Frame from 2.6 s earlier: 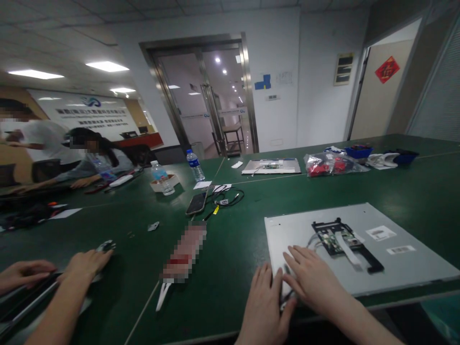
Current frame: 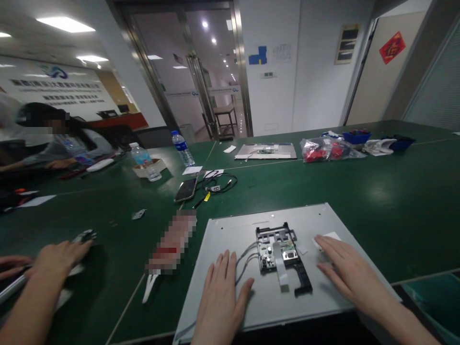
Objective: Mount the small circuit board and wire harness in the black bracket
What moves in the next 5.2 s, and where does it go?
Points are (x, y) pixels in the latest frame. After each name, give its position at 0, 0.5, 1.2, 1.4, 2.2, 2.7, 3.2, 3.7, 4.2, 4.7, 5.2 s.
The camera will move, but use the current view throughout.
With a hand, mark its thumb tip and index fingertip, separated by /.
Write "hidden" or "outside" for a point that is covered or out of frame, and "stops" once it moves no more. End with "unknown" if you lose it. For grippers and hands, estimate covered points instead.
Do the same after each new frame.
large grey display panel with black bracket: (277, 263) (274, 259) (267, 252) stops
white flat ribbon cable: (280, 265) (280, 265) (270, 246) (269, 244) (272, 251) (274, 253) (274, 253) (274, 253) (271, 249) stops
left hand: (248, 281)/(236, 255) (244, 271)/(234, 249) (297, 283)/(296, 277) (293, 273)/(294, 267) (273, 266)/(276, 251) (279, 268)/(277, 250) (279, 268)/(276, 247) (280, 265)/(278, 245) (278, 263)/(276, 240) (278, 263)/(275, 240) (277, 262)/(274, 248)
right hand: (322, 268)/(314, 242) (310, 257)/(306, 235) (269, 239)/(270, 239) (269, 241)/(271, 242) (271, 242)/(270, 243) (269, 240)/(270, 241) (273, 230)/(273, 232) (274, 219)/(275, 221) (269, 228)/(268, 229) (272, 237)/(268, 238) (272, 233)/(270, 234)

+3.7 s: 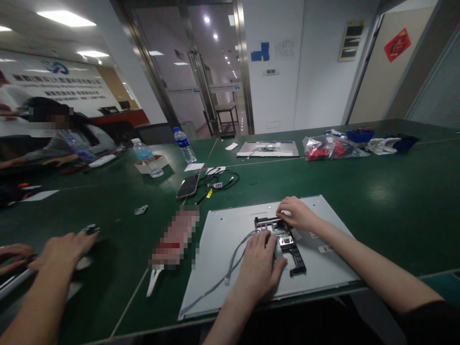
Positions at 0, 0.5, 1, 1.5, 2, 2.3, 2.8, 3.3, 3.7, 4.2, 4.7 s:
left hand: (283, 260)/(281, 240) (281, 257)/(279, 235) (280, 258)/(278, 235) (279, 257)/(277, 243) (276, 256)/(278, 243) (277, 257)/(279, 243) (277, 257)/(280, 246) (276, 257)/(280, 247) (278, 257)/(281, 243) (278, 257)/(279, 246) (279, 255)/(281, 251)
right hand: (277, 215)/(278, 217) (272, 223)/(271, 224) (274, 232)/(270, 233) (275, 228)/(273, 229) (275, 230)/(274, 230) (276, 231)/(270, 230) (276, 230)/(271, 230) (275, 231)/(268, 229) (276, 230)/(269, 227) (273, 233)/(272, 234) (274, 232)/(275, 232)

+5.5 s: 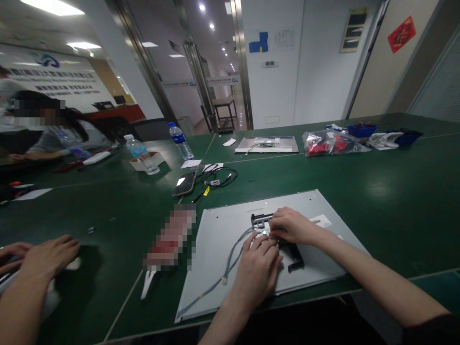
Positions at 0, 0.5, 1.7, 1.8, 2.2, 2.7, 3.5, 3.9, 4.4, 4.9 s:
white flat ribbon cable: (275, 241) (275, 242) (275, 243) (275, 243) (276, 243) (277, 249) (277, 251) (276, 248) stops
left hand: (280, 257)/(283, 256) (282, 258)/(281, 259) (277, 254)/(283, 251) (277, 254)/(283, 252) (276, 256)/(282, 252) (274, 253)/(282, 249) (271, 254)/(281, 251) (264, 271)/(268, 271) (279, 300)/(266, 266) (277, 297)/(266, 264)

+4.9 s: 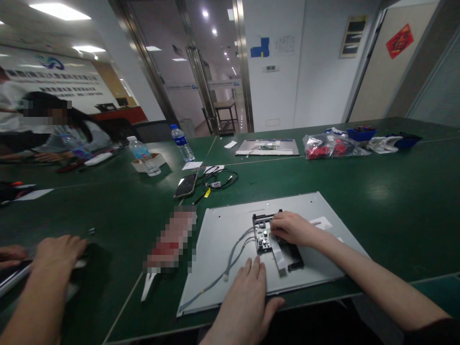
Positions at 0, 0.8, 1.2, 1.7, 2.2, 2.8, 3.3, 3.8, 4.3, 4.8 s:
white flat ribbon cable: (276, 249) (276, 239) stops
left hand: (278, 299)/(267, 265) (283, 260)/(286, 249) (283, 260)/(286, 256) (279, 257)/(285, 250) (278, 256)/(284, 251) (277, 256)/(283, 254) stops

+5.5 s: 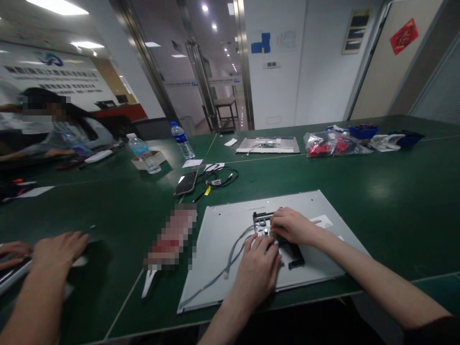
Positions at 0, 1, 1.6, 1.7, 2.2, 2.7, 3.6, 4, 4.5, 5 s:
left hand: (278, 257)/(283, 254) (280, 258)/(283, 255) (279, 257)/(282, 253) (279, 257)/(282, 253) (280, 258)/(282, 255) (277, 257)/(281, 249) (276, 258)/(280, 236) (276, 258)/(281, 237) (276, 256)/(281, 238) (278, 256)/(283, 248)

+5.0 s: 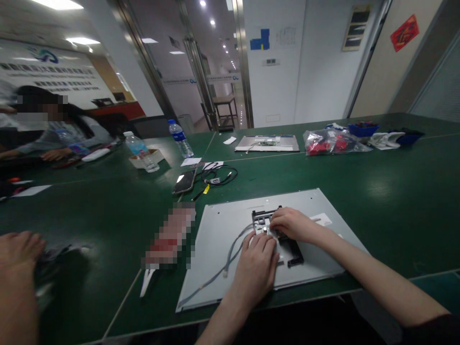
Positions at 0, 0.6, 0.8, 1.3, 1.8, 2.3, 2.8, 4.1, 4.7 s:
white flat ribbon cable: (274, 238) (274, 239) (274, 239) (274, 237) (274, 237) (274, 237) (274, 237) (279, 257) (280, 257)
left hand: (277, 255)/(282, 247) (278, 254)/(282, 254) (280, 256)/(285, 252) (282, 259)/(285, 258) (284, 261)/(287, 261) (284, 263)/(287, 264) (285, 263)/(287, 267) (278, 251)/(281, 237) (276, 251)/(282, 240)
right hand: (275, 227)/(271, 232) (277, 226)/(270, 231) (278, 226)/(270, 232) (278, 226)/(271, 232) (278, 226)/(270, 232) (279, 226)/(271, 231) (278, 225)/(270, 231) (279, 248)/(270, 230) (279, 246)/(268, 226)

